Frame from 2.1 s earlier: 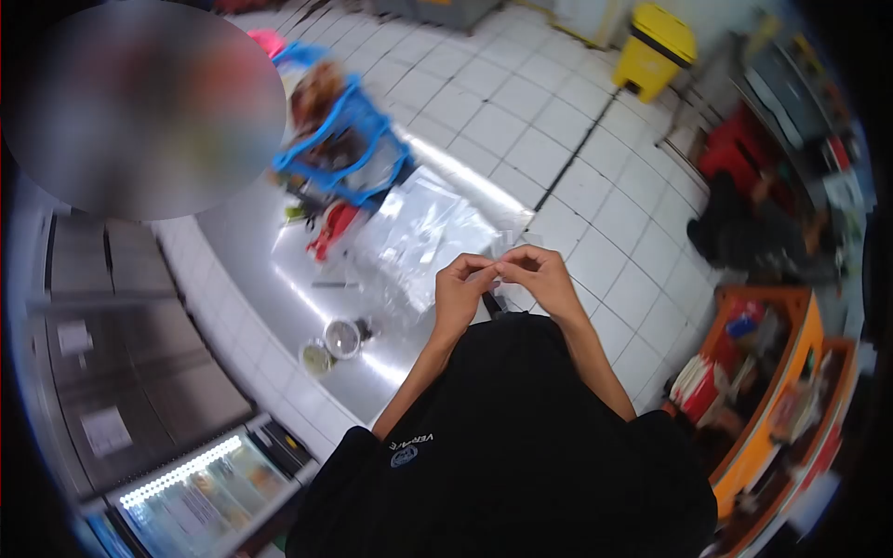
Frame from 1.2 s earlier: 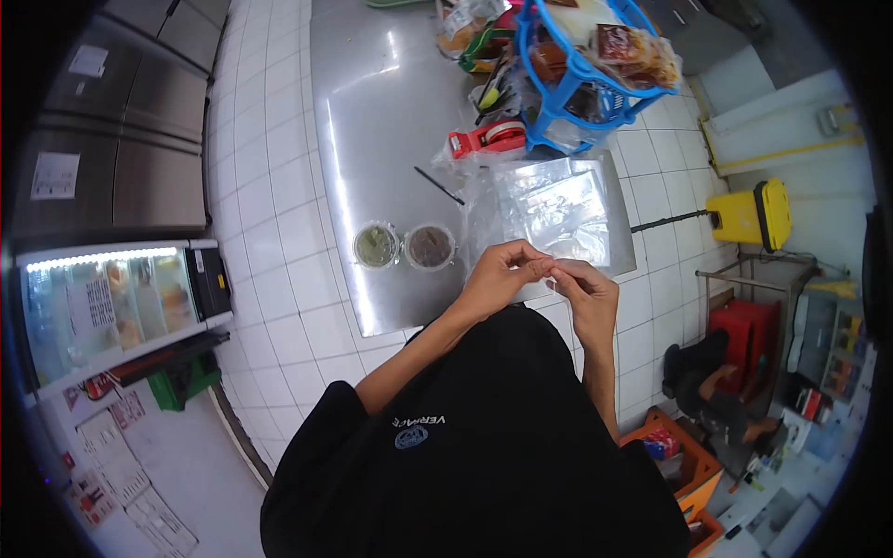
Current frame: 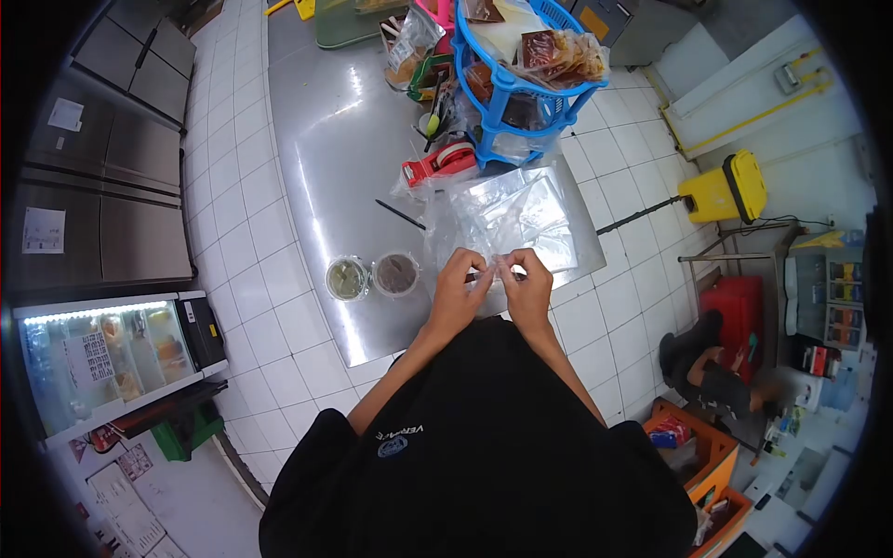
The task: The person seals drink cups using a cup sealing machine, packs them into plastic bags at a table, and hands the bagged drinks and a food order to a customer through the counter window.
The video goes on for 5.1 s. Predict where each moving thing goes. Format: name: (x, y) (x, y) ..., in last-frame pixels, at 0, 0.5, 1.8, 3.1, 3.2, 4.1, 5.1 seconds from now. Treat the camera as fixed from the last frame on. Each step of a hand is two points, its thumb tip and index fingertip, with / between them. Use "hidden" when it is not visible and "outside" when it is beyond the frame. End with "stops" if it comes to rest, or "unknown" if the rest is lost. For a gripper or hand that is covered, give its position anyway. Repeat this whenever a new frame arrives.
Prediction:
clear plastic drink bag: (498, 244) (472, 243) (451, 234) (451, 243) (455, 241) (461, 252) (453, 253)
left hand: (488, 274)/(481, 266) (471, 258)/(462, 259) (456, 263)/(441, 273) (431, 242)/(416, 265) (435, 241)/(419, 272) (424, 262)/(421, 261) (437, 273)/(436, 266)
right hand: (503, 261)/(507, 264) (486, 252)/(501, 275) (466, 230)/(486, 254) (461, 228)/(484, 248) (484, 221)/(497, 239) (489, 226)/(498, 239) (475, 236)/(479, 225)

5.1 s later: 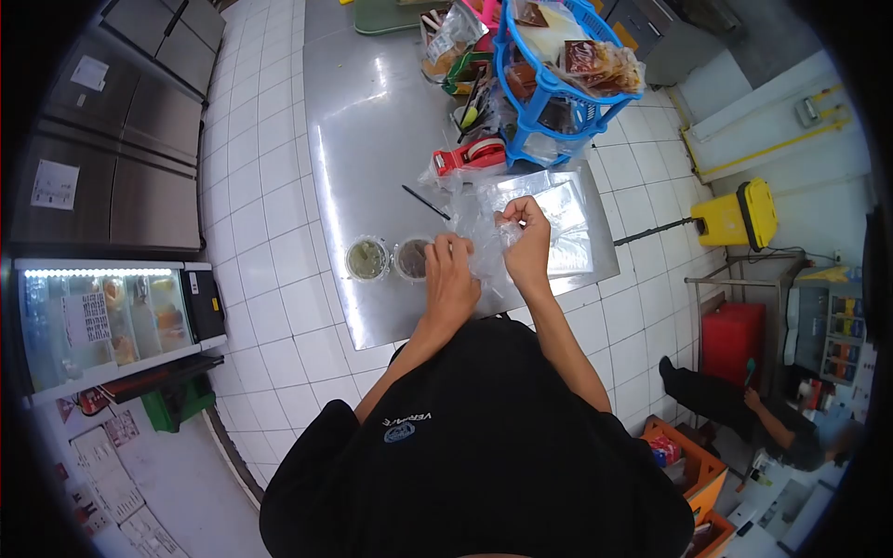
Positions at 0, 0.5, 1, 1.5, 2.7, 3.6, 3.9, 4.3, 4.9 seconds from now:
clear plastic drink bag: (483, 240) (402, 313) (390, 315) (385, 313) (369, 315) (350, 320) (349, 319) (378, 317) (351, 322)
sealed cup of brown drink: (412, 257) (397, 258) (357, 294) (375, 315) (402, 307) (402, 307) hidden hidden hidden
sealed cup of green drink: (367, 258) (367, 258) (367, 258) (367, 258) (367, 258) (374, 314) (374, 318) (391, 312) (363, 315)
left hand: (464, 258)/(466, 250) (369, 321)/(368, 316) (361, 309)/(356, 312) (375, 308)/(395, 313) (345, 315)/(346, 320) (332, 315)/(345, 321) (338, 313)/(349, 319) (356, 320)/(351, 318) (331, 321)/(333, 323)
right hand: (506, 227)/(511, 215) (427, 280)/(425, 245) (391, 314)/(385, 260) (389, 332)/(388, 287) (414, 326)/(426, 320) (369, 336)/(359, 286) (361, 342)/(356, 290) (410, 307)/(418, 305) (395, 295)/(394, 292)

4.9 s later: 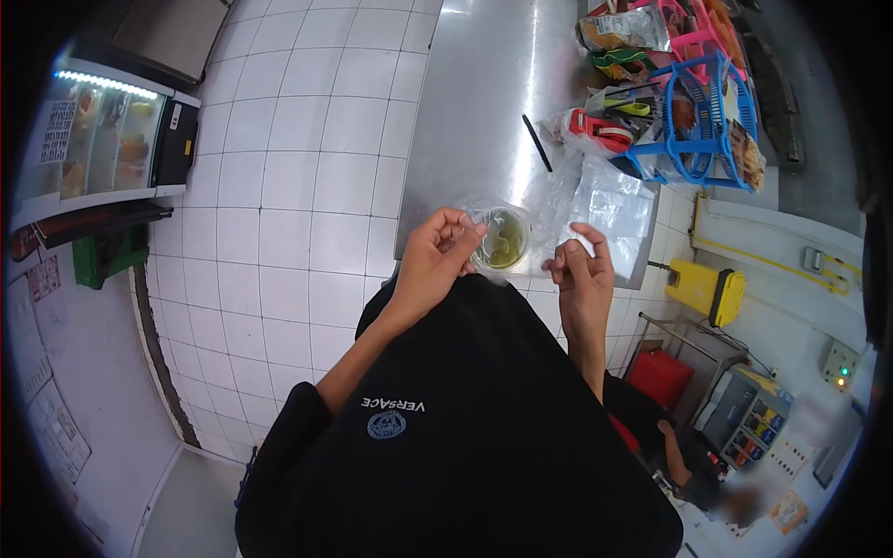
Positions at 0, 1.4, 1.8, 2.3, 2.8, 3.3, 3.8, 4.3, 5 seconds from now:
clear plastic drink bag: (502, 243) (509, 247) (511, 243) (531, 238) (519, 214) (506, 223) (506, 267) (499, 275) (504, 270)
sealed cup of green drink: (500, 237) (503, 238) (502, 233) (521, 233) (512, 211) (493, 213) (496, 253) (495, 263) (501, 267)
left hand: (484, 232)/(475, 234) (496, 251)/(505, 205) (507, 264)/(509, 203) (514, 229)/(533, 209) (491, 165)/(502, 175) (545, 242)/(539, 242) (483, 279)/(495, 220) (481, 276)/(490, 234) (484, 275)/(491, 231)
right hand: (576, 240)/(568, 234) (531, 298)/(532, 262) (534, 280)/(539, 234) (566, 260)/(566, 226) (565, 228)/(564, 198) (494, 260)/(539, 197) (490, 279)/(518, 230) (578, 295)/(594, 276) (497, 292)/(518, 234)

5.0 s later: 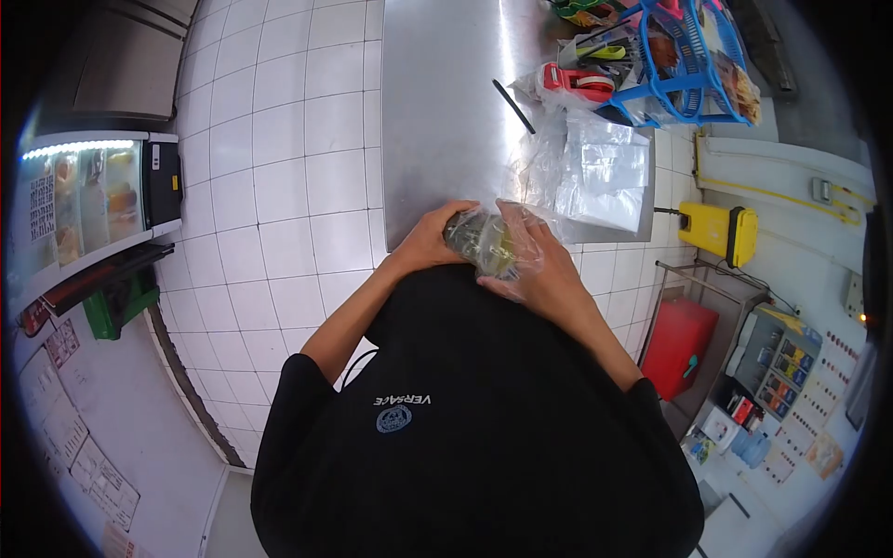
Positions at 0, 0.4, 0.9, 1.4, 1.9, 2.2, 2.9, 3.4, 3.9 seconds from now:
clear plastic drink bag: (495, 247) (505, 244) (494, 241) (497, 240) (493, 236) (488, 234) (483, 233) (478, 234) (468, 232)
sealed cup of brown drink: hidden (467, 229) (464, 226) (461, 223) (457, 207) (462, 203) (466, 206) (456, 207) (447, 203)
left hand: (477, 255)/(477, 208) (471, 254)/(477, 192) (470, 249)/(480, 205) (460, 240)/(454, 198) (465, 256)/(437, 214) (434, 216)/(460, 223) (461, 219)/(484, 231) (431, 198)/(467, 202) (438, 200)/(466, 195)
right hand: (490, 273)/(500, 208) (506, 274)/(522, 205) (477, 263)/(491, 192) (489, 267)/(517, 203) (496, 259)/(518, 209) (496, 244)/(504, 211) (514, 237)/(507, 222) (503, 261)/(500, 229) (502, 264)/(498, 230)

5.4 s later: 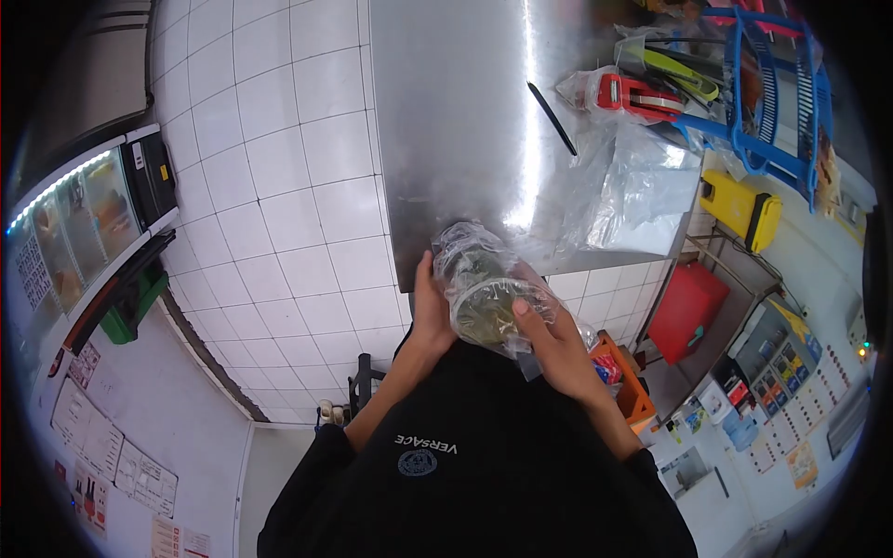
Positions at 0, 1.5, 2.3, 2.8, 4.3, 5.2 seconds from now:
clear plastic drink bag: (486, 290) (544, 422) hidden hidden (642, 488) (597, 510)
sealed cup of green drink: (490, 303) (542, 422) hidden hidden (642, 488) (597, 510)
plastic bag of food boxes: hidden hidden hidden hidden (636, 519) (611, 510)
left hand: (428, 253)/(466, 249) (515, 413)/(510, 402) (519, 362)/(520, 284) (504, 347)/(506, 263) (639, 412)/(632, 406) (603, 476)/(605, 475)
right hand: (515, 303)/(512, 268) (537, 458)/(562, 417) (516, 432)/(501, 417) (512, 442)/(495, 425) (642, 491)/(645, 484) (596, 512)/(594, 512)

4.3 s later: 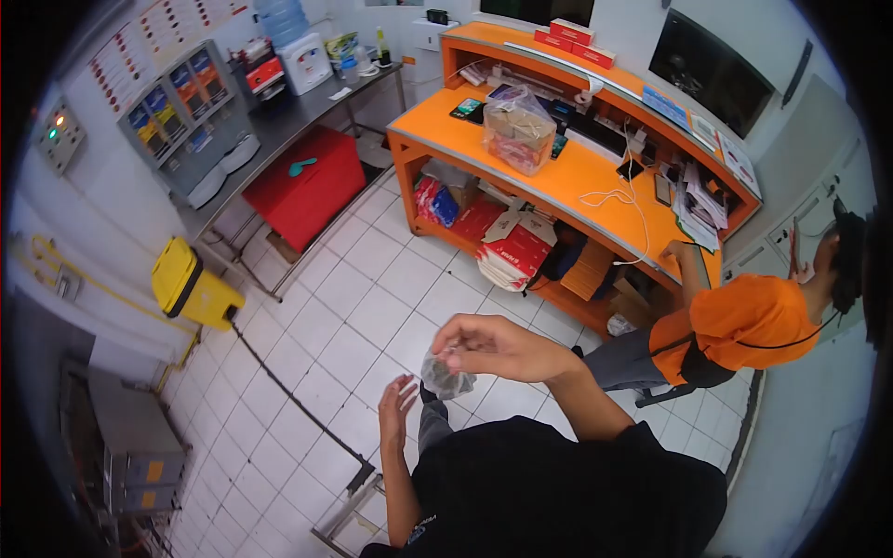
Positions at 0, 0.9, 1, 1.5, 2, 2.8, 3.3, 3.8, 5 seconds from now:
clear plastic drink bag: (446, 372) (577, 109) (584, 106) (579, 90) (581, 86) (656, 51) (701, 60) (700, 65) (696, 69)
sealed cup of brown drink: hidden hidden hidden hidden hidden (642, 52) (690, 64) (690, 69) (685, 78)
sealed cup of green drink: (446, 372) (577, 109) (584, 106) (579, 90) (580, 86) (653, 51) (698, 62) (698, 66) (694, 71)
plastic bag of food boxes: (519, 133) (544, 66) (544, 64) (540, 56) (534, 32) (605, 17) (650, 40) (664, 52) (670, 57)
left hand: (394, 384)/(404, 377) (518, 108)/(513, 99) (519, 107)/(511, 105) (530, 81)/(525, 87) (509, 68)/(517, 68) outside (661, 1)/(665, 3) (676, 21)/(678, 22) (684, 44)/(684, 40)
right hand: (450, 370)/(434, 359) (583, 112)/(586, 111) (595, 110)/(599, 107) (601, 87)/(604, 91) (593, 87)/(596, 88) (693, 39)/(690, 42) (729, 39)/(725, 43) (726, 42)/(724, 47) (715, 39)/(715, 47)

